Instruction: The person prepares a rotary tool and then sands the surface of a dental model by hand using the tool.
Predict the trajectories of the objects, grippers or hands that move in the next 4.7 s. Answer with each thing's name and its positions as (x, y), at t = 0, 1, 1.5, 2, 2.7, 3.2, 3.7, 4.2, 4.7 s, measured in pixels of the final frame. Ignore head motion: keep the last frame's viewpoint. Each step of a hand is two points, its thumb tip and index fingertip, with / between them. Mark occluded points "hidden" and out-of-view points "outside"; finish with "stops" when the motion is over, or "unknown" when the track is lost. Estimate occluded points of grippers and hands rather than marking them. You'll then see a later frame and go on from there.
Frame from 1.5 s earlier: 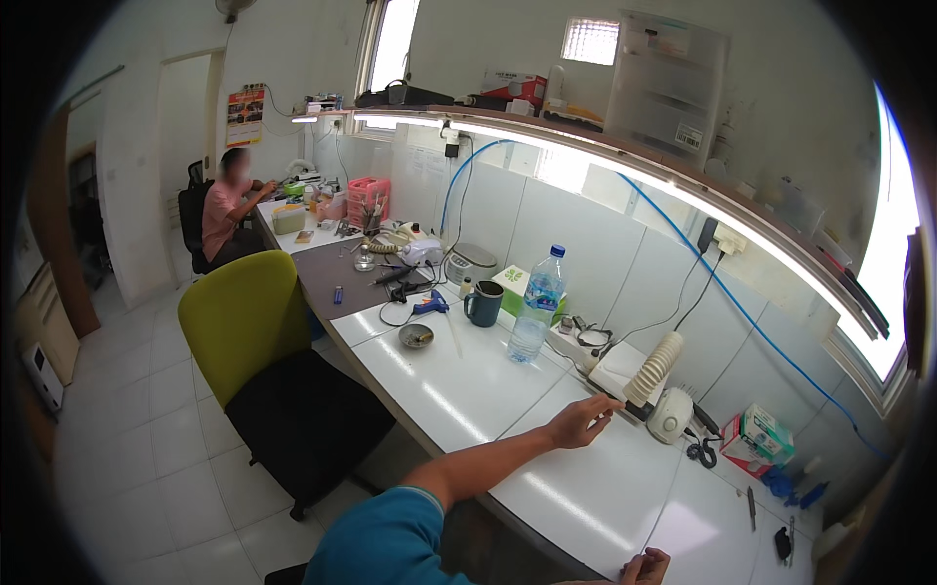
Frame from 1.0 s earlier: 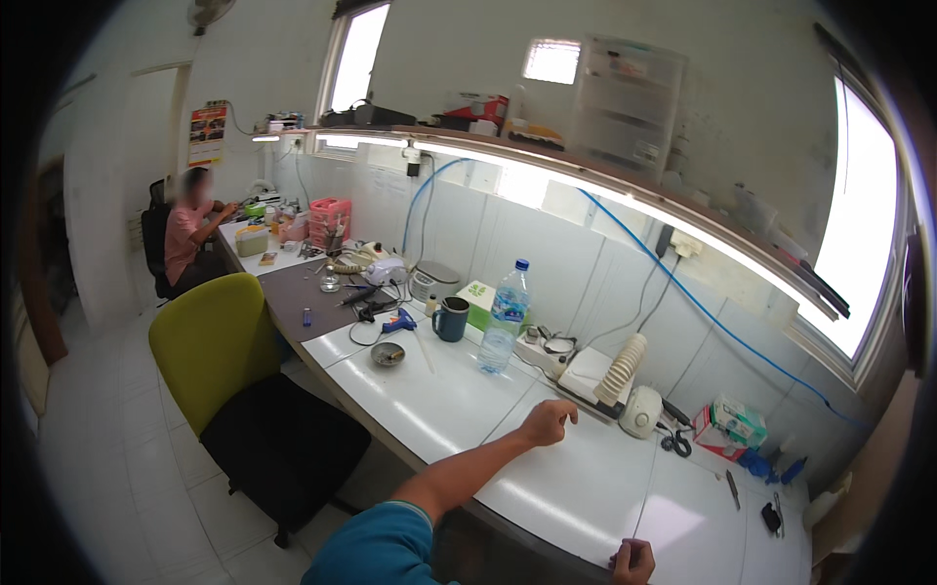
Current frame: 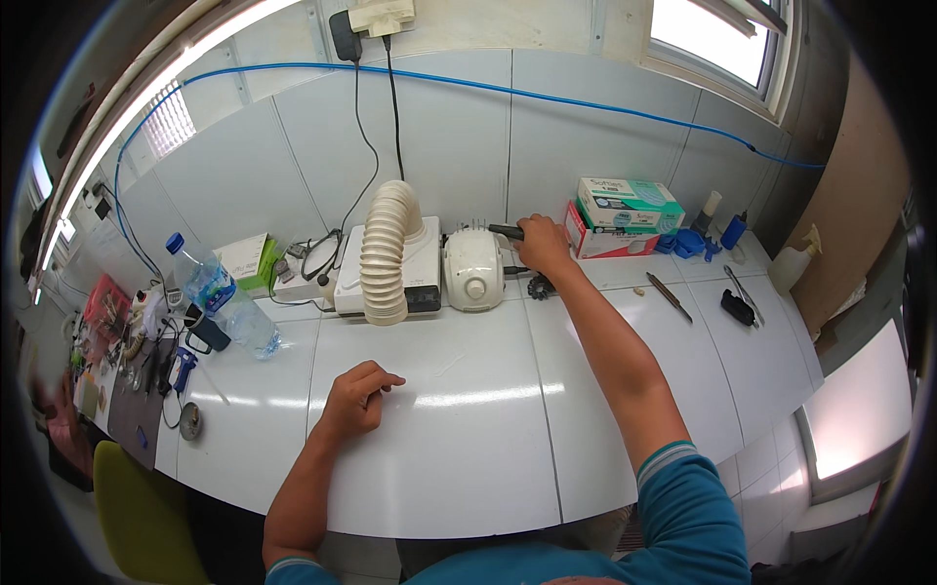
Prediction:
dark grey rotary tool handpiece: (515, 233) (582, 301) (582, 300) (582, 300) (557, 352) (562, 359) (565, 362) (556, 352) (556, 358)
left hand: (370, 392)/(397, 382) (503, 286)/(477, 235) (496, 283)/(474, 238) (496, 282)/(471, 239) (536, 347)/(545, 337) (540, 347)/(542, 344) (541, 348)/(543, 345) (526, 336)/(535, 329) (537, 346)/(547, 339)
right hand: (522, 244)/(520, 228) (565, 313)/(580, 304) (566, 310)/(581, 302) (567, 309)/(582, 302) (551, 353)/(533, 368) (558, 348)/(538, 377) (560, 346)/(537, 377) (565, 335)/(534, 363) (556, 348)/(534, 366)

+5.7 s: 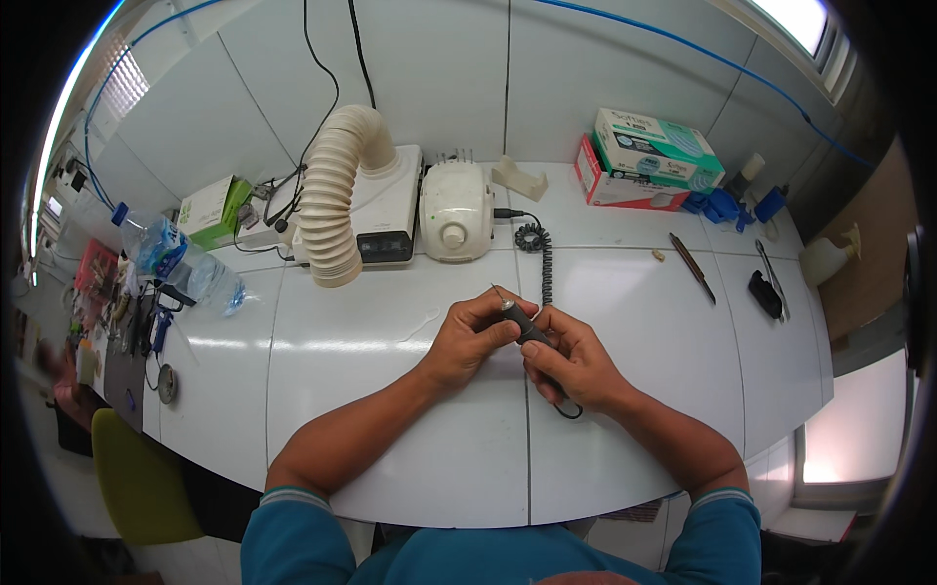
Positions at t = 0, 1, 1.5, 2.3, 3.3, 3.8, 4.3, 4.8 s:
left hand: (517, 326)/(530, 315) (520, 332)/(533, 310) (481, 280)/(488, 278) (448, 131)/(446, 131) (444, 151)/(439, 149) (418, 139)/(429, 128) (418, 132)/(429, 122) (431, 93)/(435, 71)
right hand: (524, 346)/(532, 348) (530, 359)/(519, 352) (527, 358)/(514, 356) (527, 339)/(511, 345) (528, 340)/(511, 346) (528, 340)/(512, 345) (528, 341)/(512, 346) (522, 336)/(522, 331)

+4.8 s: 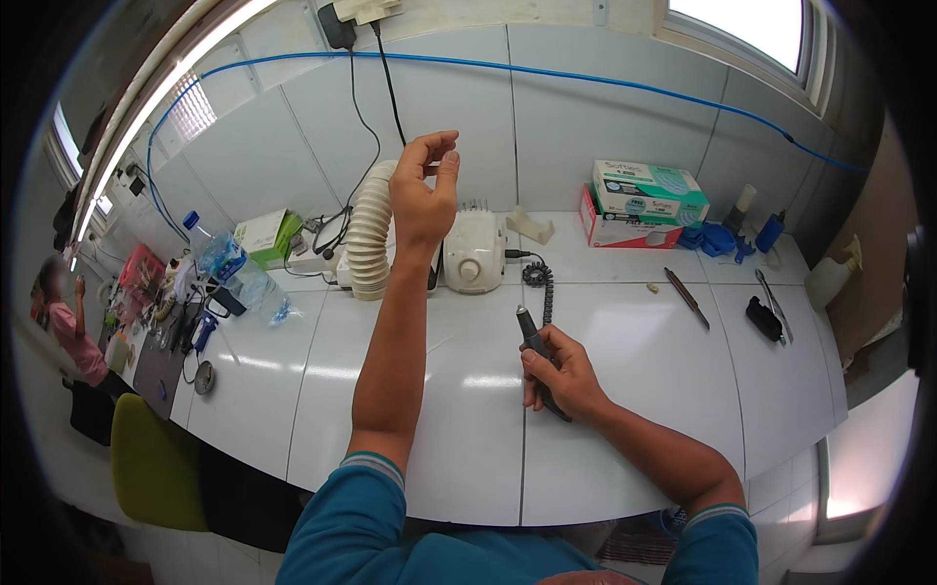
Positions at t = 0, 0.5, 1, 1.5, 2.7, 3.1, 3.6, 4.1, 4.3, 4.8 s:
thin metal bur: hidden hidden (484, 168) (490, 330) stops
left hand: (450, 154)/(453, 136) (480, 208)/(479, 194) (477, 170)/(478, 168) (479, 318)/(479, 314) (477, 323)/(475, 321) stops
right hand: (522, 354)/(525, 353) (526, 356)/(519, 357) (538, 342)/(524, 340) (516, 366)/(540, 344) (542, 342)/(549, 357) (534, 350)/(546, 354) (530, 359)/(543, 353) stops

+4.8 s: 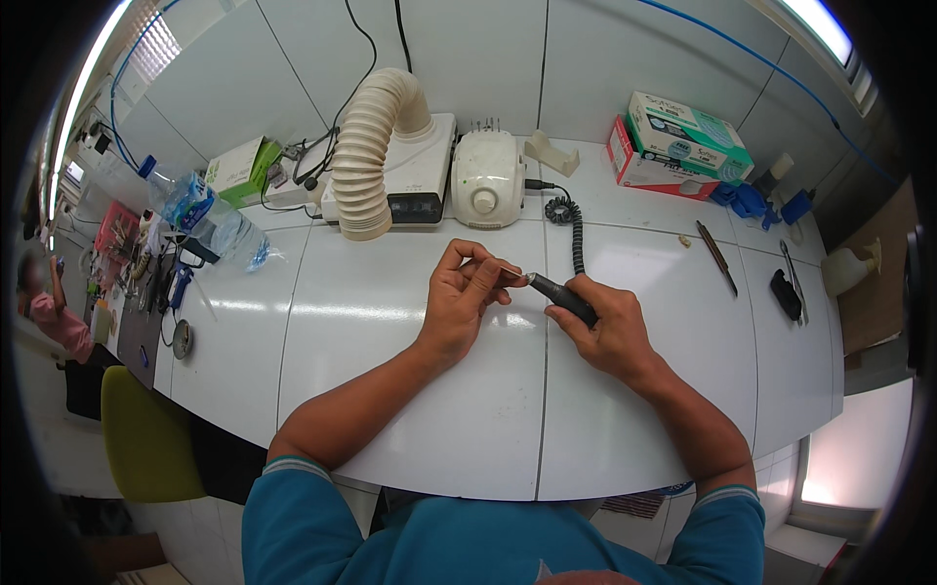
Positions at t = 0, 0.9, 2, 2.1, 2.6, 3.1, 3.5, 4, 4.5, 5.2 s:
dark grey rotary tool handpiece: (567, 300) (567, 301) (562, 302) (563, 302) (567, 297) (569, 294) (569, 295) (570, 295) (540, 336) (585, 258)
right hand: (550, 312)/(571, 305) (552, 314)/(574, 305) (558, 316)/(568, 301) (557, 315)/(568, 300) (559, 311)/(572, 298) (561, 309)/(578, 298) (562, 309)/(577, 297) (559, 325)/(578, 283) (547, 346)/(571, 328) (588, 287)/(600, 259)

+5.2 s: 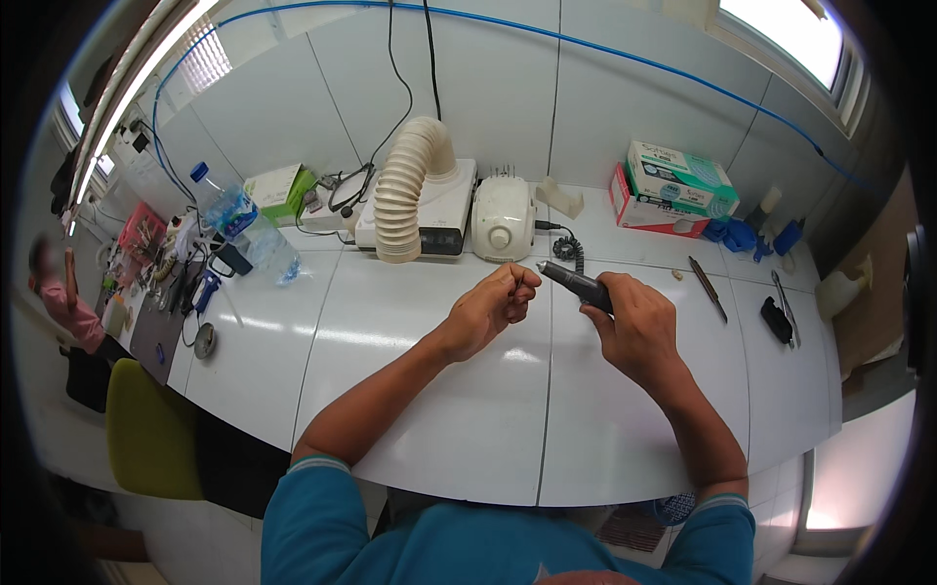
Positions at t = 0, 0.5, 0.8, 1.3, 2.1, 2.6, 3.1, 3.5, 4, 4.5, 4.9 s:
dark grey rotary tool handpiece: (584, 288) (575, 309) (570, 316) (568, 318) (568, 327) (570, 333) (571, 335) (570, 334) (571, 324) (566, 317) (551, 327)
thin metal bur: (518, 285) (511, 296) (523, 303) (525, 306) (528, 313) (523, 313) (528, 319) (529, 321) (533, 311) (530, 305) (516, 319)
left hand: (511, 277)/(530, 290) (500, 291)/(504, 285) (507, 299)/(513, 291) (510, 300)/(515, 295) (519, 312)/(527, 303) (525, 319)/(524, 302) (526, 326)/(529, 316) (525, 328)/(529, 319) (532, 327)/(534, 311) (497, 283)/(488, 266) (510, 247)/(513, 210)
right hand: (587, 314)/(597, 289) (573, 324)/(583, 299) (567, 330)/(578, 307) (567, 332)/(577, 307) (571, 340)/(580, 322) (557, 346)/(580, 326) (555, 347)/(579, 329) (558, 346)/(579, 335) (574, 322)/(581, 328) (569, 318)/(582, 323) (551, 331)/(570, 331)

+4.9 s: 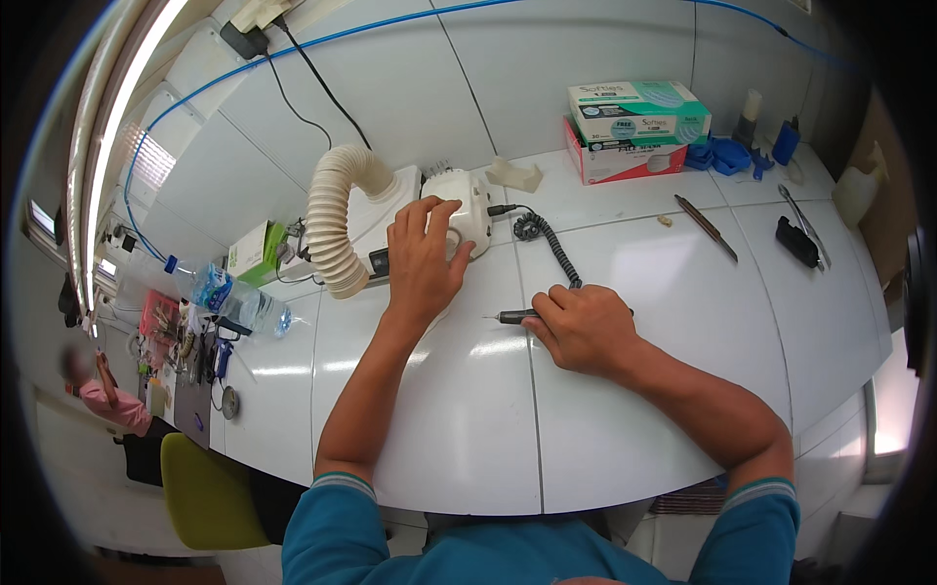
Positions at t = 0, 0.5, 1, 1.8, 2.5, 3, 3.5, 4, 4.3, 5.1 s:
dark grey rotary tool handpiece: (529, 317) (528, 317) (530, 316) (597, 232) (614, 242) (580, 289) (570, 309) (584, 348) (585, 359) (581, 363)
thin metal bur: (488, 317) (489, 318) (491, 321) hidden hidden (547, 276) (531, 302) (534, 342) (535, 359) (529, 362)
left hand: (466, 244)/(453, 206) (488, 226)/(459, 181) (489, 216)/(460, 173) (321, 318)/(333, 280) (300, 426)/(302, 402) (359, 347)/(363, 334) (469, 252)/(463, 228) (468, 254)/(450, 237) (467, 256)/(448, 238) (459, 257)/(446, 240)
right hand: (529, 321)/(552, 316) (528, 324)/(549, 317) (536, 321)/(554, 312) (600, 237)/(605, 221) (619, 247)/(626, 239) (585, 289)/(593, 284) (575, 315)/(585, 308) (579, 351)/(584, 337) (580, 366)/(586, 350) (574, 372)/(584, 356)

